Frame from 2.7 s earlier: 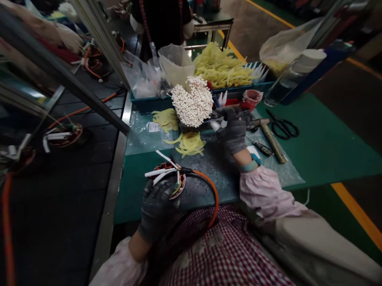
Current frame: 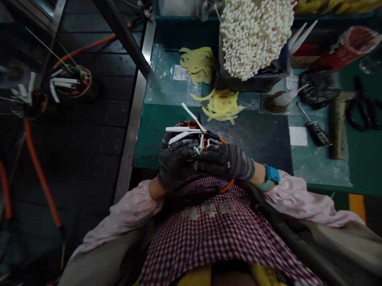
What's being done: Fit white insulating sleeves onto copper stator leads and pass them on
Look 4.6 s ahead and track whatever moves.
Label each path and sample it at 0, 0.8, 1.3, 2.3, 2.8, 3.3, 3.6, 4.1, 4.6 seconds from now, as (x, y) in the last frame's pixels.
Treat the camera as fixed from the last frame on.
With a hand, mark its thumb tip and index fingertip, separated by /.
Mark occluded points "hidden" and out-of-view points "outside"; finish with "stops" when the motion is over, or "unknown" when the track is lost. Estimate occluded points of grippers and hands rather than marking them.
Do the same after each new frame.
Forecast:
thin white cable tie: (201, 143) (204, 131) (206, 124) (208, 125) stops
thin white cable tie: hidden hidden hidden (231, 58) (217, 156) (211, 166) (197, 147) (195, 139) (198, 155)
left hand: (200, 158)/(200, 153) (181, 157)/(187, 160) (199, 155)/(196, 154) (201, 156)/(197, 153) (202, 158)/(198, 152) (203, 160)/(197, 153) (199, 162)/(199, 152) (201, 161)/(199, 152) (201, 158)/(201, 150)
right hand: (201, 169)/(196, 172) (188, 137)/(178, 130) (219, 60)/(220, 48) (217, 72)/(218, 67) (241, 150)/(229, 145) (238, 184)/(220, 184) (200, 160)/(202, 157) (205, 166)/(206, 166) (196, 145)/(189, 146)

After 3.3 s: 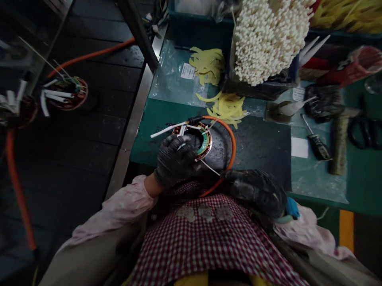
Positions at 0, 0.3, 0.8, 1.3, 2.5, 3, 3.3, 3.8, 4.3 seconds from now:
copper stator with white sleeves and orange cable: (195, 141) (195, 140) (194, 139) (192, 142) (194, 141) (189, 140) (190, 139) (200, 145) (197, 155)
small glue bottle with nozzle: (288, 109) (288, 109) (288, 109) (288, 109) (288, 109) (288, 109) (287, 108) (210, 171) (210, 176)
thin white cable tie: (211, 125) (211, 126) (213, 124) (213, 126) (213, 123) (206, 124) (209, 123) (226, 157) (225, 172)
thin white cable tie: (209, 168) (198, 147) (197, 139) (198, 156) hidden hidden hidden (203, 177) (209, 194)
left hand: (202, 161)/(197, 153) (198, 162)/(199, 152) (200, 161)/(199, 153) (201, 159)/(201, 150) (200, 159)/(199, 154) (169, 161)/(167, 138) (187, 129)/(188, 118) (192, 142)/(192, 124) (189, 165)/(190, 141)
right hand: (236, 189)/(217, 187) (200, 160)/(201, 157) (203, 168)/(205, 167) (198, 145)/(190, 145) (194, 158)/(187, 159) (305, 105)/(310, 103) (292, 101)/(291, 103) (207, 175)/(208, 163) (204, 176)/(204, 163)

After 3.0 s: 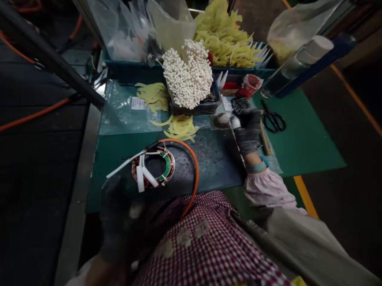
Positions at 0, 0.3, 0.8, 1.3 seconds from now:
copper stator with white sleeves and orange cable: (153, 167) (156, 165) (164, 169) (162, 179)
small glue bottle with nozzle: (224, 118) (223, 118) (183, 189) (182, 195)
thin white cable tie: (165, 147) (168, 146) (188, 172) (189, 187)
thin white cable tie: hidden hidden (175, 199) (183, 214)
left hand: (137, 195)/(127, 174) (149, 156)/(148, 146) (156, 169)/(151, 152) (158, 192)/(152, 170)
right hand: (231, 115)/(234, 112) (224, 113)/(226, 113) (181, 194)/(178, 182) (175, 197)/(173, 184)

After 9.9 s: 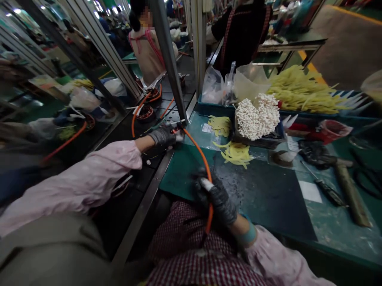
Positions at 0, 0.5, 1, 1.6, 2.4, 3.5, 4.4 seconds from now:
copper stator with white sleeves and orange cable: (175, 133) (214, 177) (216, 177) (220, 176) (217, 178) stops
curved green circuit board: hidden (237, 193) (237, 193) (260, 192) (249, 177) (249, 163) (252, 166)
right hand: (202, 176)/(198, 170) (250, 184)/(246, 176) (230, 189)/(223, 180) (255, 200)/(253, 195) (249, 176)/(242, 175) (248, 158)/(237, 161) (253, 163)/(243, 165)

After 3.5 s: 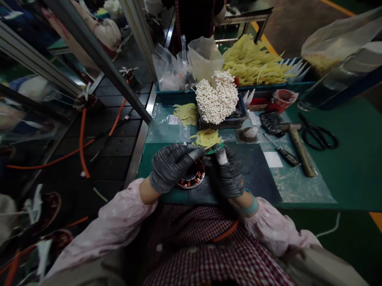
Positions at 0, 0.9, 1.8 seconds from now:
left hand: (192, 156)/(201, 152) (194, 161)/(201, 155) (189, 163)/(181, 138)

